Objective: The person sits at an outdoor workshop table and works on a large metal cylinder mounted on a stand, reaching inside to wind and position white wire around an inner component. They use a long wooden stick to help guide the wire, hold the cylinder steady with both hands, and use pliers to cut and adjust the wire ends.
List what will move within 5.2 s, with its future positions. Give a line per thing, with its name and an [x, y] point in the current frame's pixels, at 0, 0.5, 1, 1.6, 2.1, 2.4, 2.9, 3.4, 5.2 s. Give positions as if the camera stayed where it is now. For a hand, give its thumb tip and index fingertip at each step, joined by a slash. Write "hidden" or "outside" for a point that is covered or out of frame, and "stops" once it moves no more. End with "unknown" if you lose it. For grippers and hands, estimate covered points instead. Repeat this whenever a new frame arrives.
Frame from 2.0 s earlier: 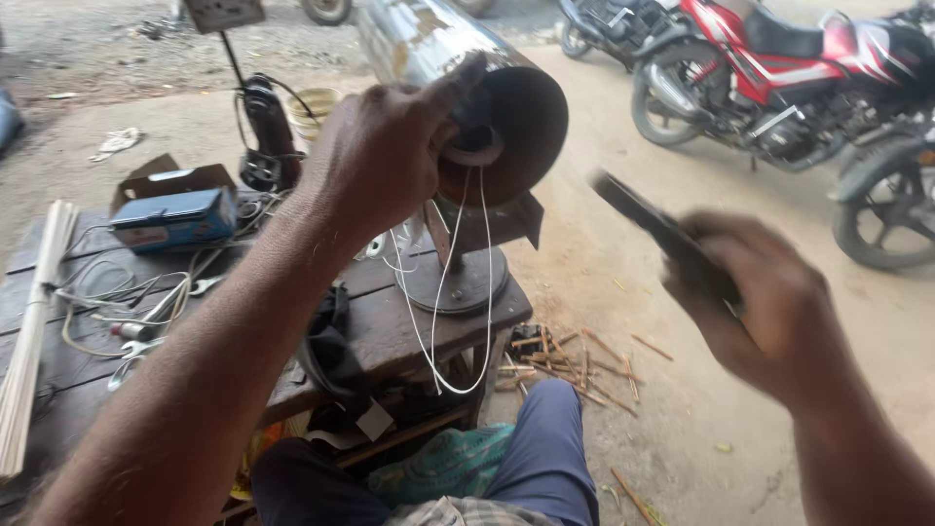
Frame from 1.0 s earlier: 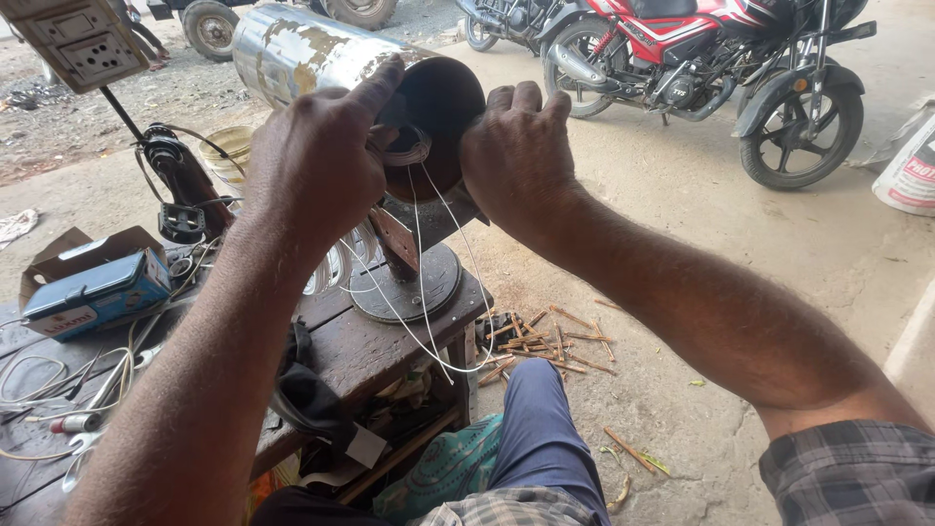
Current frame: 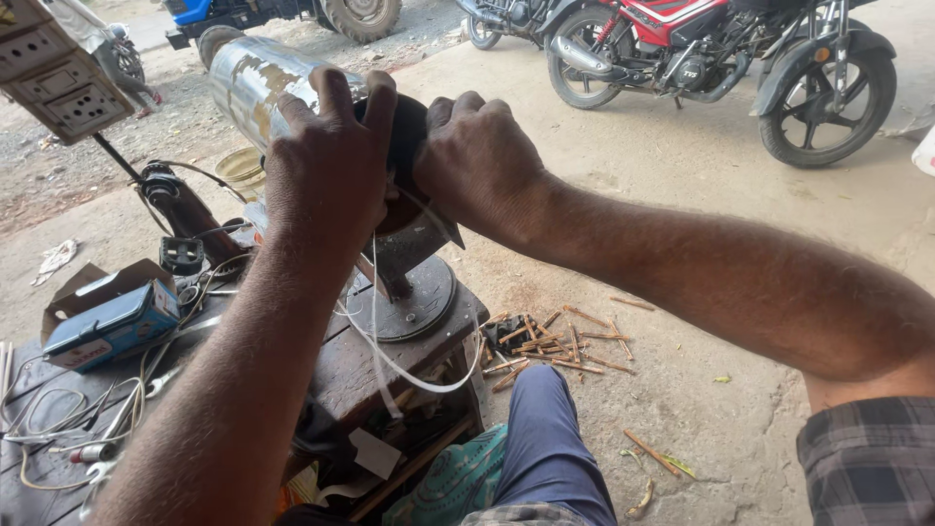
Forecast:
black pliers: hidden [431, 155] [649, 323] [410, 345] [539, 305] [511, 197] [431, 170] [407, 174] hidden
creased white insulation sheet: hidden hidden [527, 271] [356, 346] [349, 362] stops
large metal cylinder: [307, 110] [315, 106] [330, 117] [385, 148] [352, 173] [358, 154] [361, 147] [364, 145] hidden
left hand: [373, 184]/[371, 78] [383, 184]/[373, 71] [384, 183]/[395, 71] [399, 167]/[389, 86] [386, 200]/[373, 107] [352, 162]/[368, 94] [354, 172]/[365, 94] [372, 208]/[371, 96] unknown
right hand: [446, 171]/[477, 144] [498, 161]/[511, 155] [706, 342]/[716, 331] [428, 373]/[446, 377] [537, 331]/[530, 325] [556, 235]/[559, 215] [457, 190]/[486, 172] [436, 194]/[448, 170] [465, 192]/[468, 175]

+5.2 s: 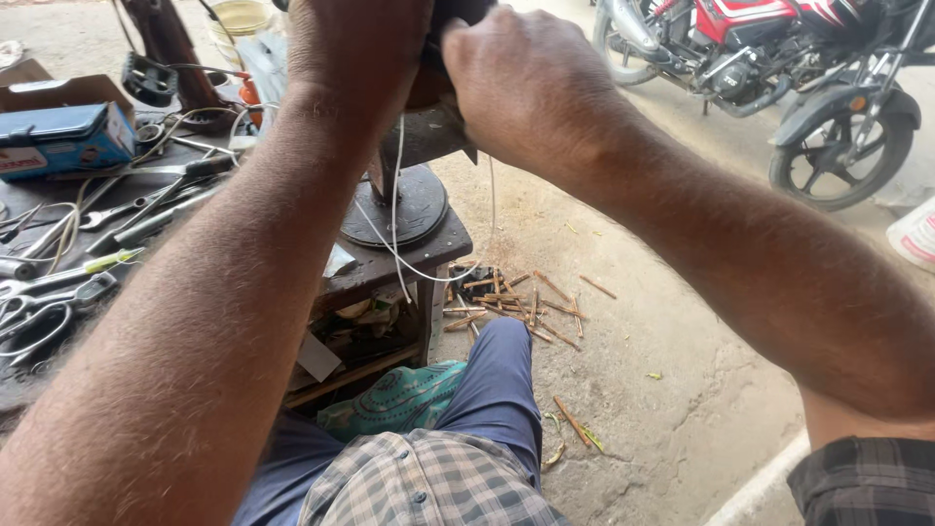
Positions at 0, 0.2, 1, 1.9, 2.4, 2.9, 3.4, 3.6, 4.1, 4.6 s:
black pliers: hidden [460, 74] [588, 366] [406, 293] [435, 266] [384, 287] [400, 267] [388, 245] [378, 235] [378, 235]
creased white insulation sheet: [336, 260] [336, 260] [336, 260] [336, 260] [306, 239] [308, 240] [303, 236] [298, 221] [303, 239] [303, 239]
creased white insulation sheet: hidden hidden [375, 355] [316, 242] [355, 225] [312, 236] [307, 232] [302, 219] [308, 238] [308, 238]
right hand: [495, 88]/[504, 71] [517, 90]/[527, 80] [610, 399]/[622, 377] [421, 301]/[424, 313] [444, 297]/[455, 296] [413, 298]/[425, 291] [414, 279]/[404, 262] [407, 268]/[408, 251] [476, 166]/[477, 171] [479, 92]/[480, 62]

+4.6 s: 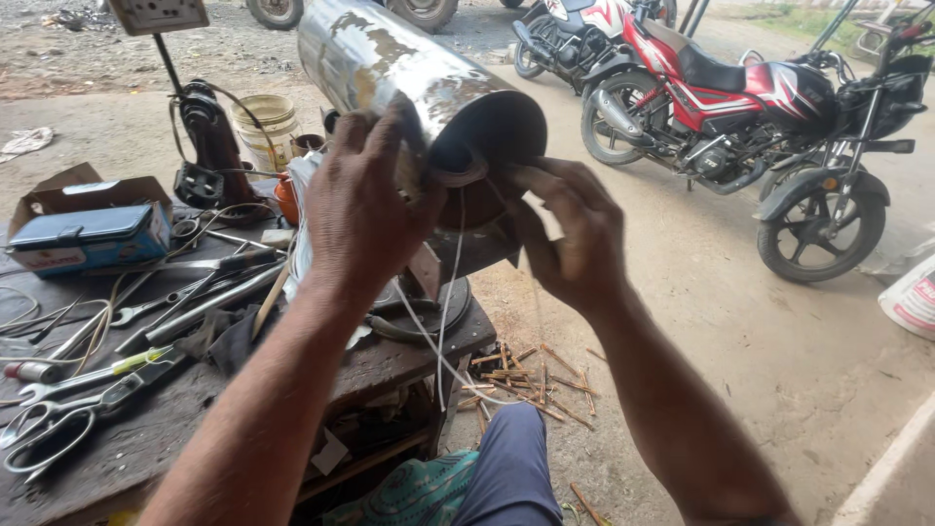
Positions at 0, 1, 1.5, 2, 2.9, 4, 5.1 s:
large metal cylinder: [424, 88] [422, 103] [419, 102] [410, 103] [428, 108] stops
metal swivel stand: [446, 260] [414, 276] [420, 276] [426, 259] stops
left hand: [434, 172]/[400, 101] [377, 289]/[409, 242] [405, 307]/[414, 237] [416, 291]/[389, 255] outside [59, 521]/[61, 523] outside/[88, 519]
right hand: [525, 209]/[528, 184] [422, 271]/[435, 195] [425, 249]/[428, 210] [455, 238]/[437, 189] [530, 362]/[523, 331] outside outside

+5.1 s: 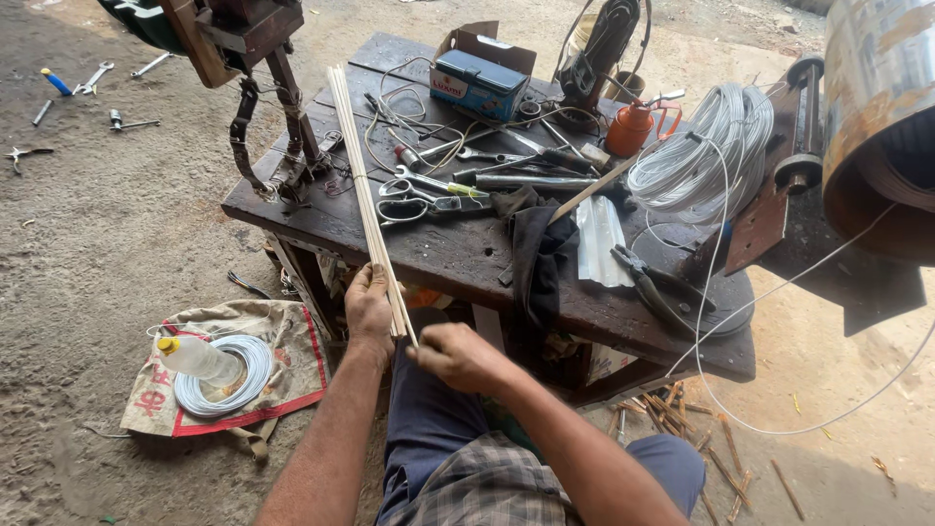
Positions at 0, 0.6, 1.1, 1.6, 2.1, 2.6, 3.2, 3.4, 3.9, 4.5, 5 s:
large metal cylinder: [884, 110] [884, 110] [884, 110] [884, 110] [884, 110] [922, 86] outside stops
bundle of wooden sticks: [367, 202] [365, 187] [353, 176] [376, 143] stops
long thin wooden stick: [383, 241] [482, 276] [617, 322] [587, 334] [908, 441] outside outside outside outside outside outside
left hand: [376, 265]/[391, 266] [389, 242]/[375, 239] [322, 258]/[307, 235] [514, 248]/[521, 206] [867, 363]/[876, 332] [831, 182]/[850, 55] [885, 110]/outside [889, 256]/[900, 224] [829, 318]/[891, 212] [830, 326]/[874, 210] [847, 324]/[907, 215]

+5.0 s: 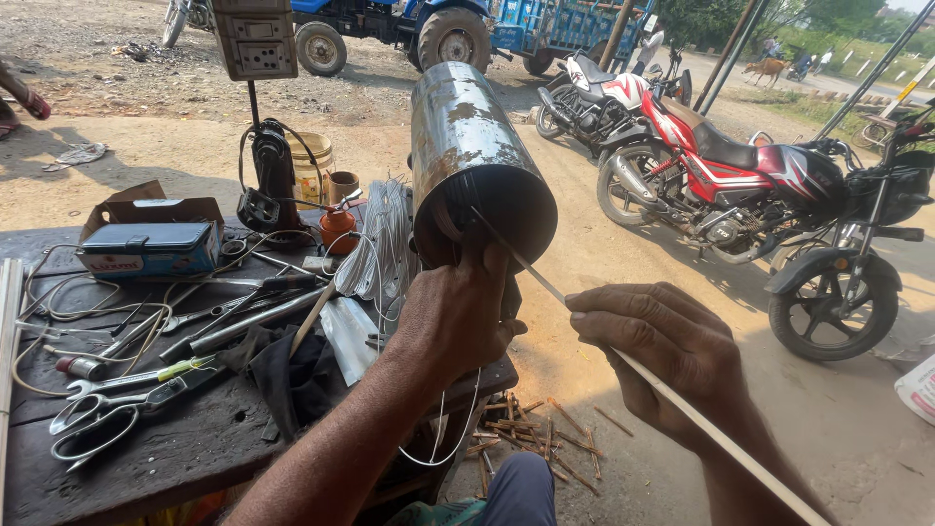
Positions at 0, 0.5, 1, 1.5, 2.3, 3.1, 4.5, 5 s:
long thin wooden stick: [631, 362] [546, 388] [536, 398] [544, 403] [551, 380] [532, 387] [530, 374] [528, 323]
left hand: [519, 332]/[499, 249] [500, 330]/[513, 303] [497, 290]/[496, 281] [498, 303]/[495, 292] [465, 224]/[459, 164] [444, 190]/[421, 126] [456, 200]/[427, 133] [448, 212]/[424, 148]
right hand: [588, 338]/[580, 331] [526, 371]/[524, 363] [513, 337]/[511, 327] [509, 339]/[512, 332] [508, 300]/[506, 295] [500, 265]/[507, 267] [493, 254]/[494, 249] [492, 271]/[496, 259]

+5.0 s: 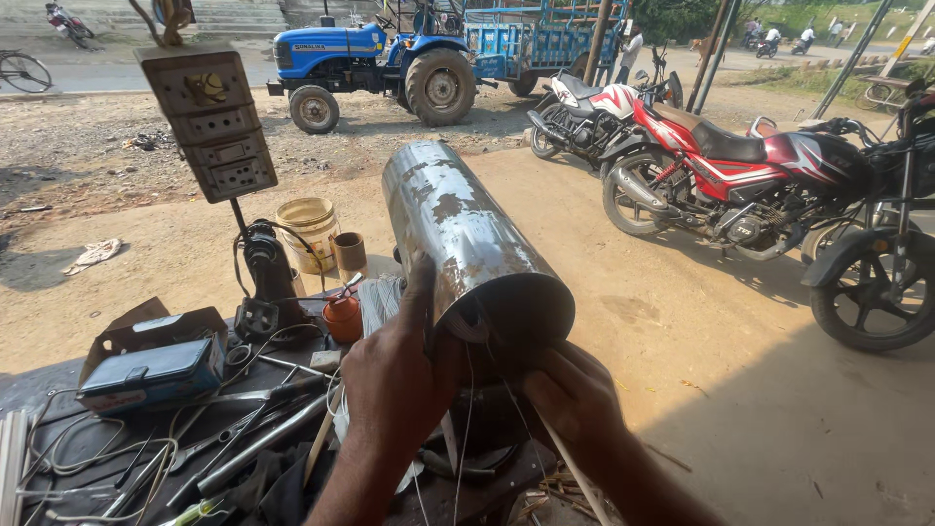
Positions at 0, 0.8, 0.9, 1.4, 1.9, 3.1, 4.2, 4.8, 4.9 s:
long thin wooden stick: [567, 456] [592, 468] [597, 464] [666, 383] [636, 515] outside outside outside outside
left hand: [452, 328]/[415, 261] [456, 338]/[417, 262] [458, 334]/[419, 259] [455, 331]/[422, 252] [456, 332]/[420, 255] [488, 264]/[526, 247] [506, 379]/[512, 317] [491, 365]/[485, 343] [495, 372]/[488, 351]
right hand: [513, 389]/[515, 378] [536, 371]/[528, 352] [533, 371]/[528, 352] [532, 316]/[519, 309] [576, 432]/[584, 417] outside outside outside outside

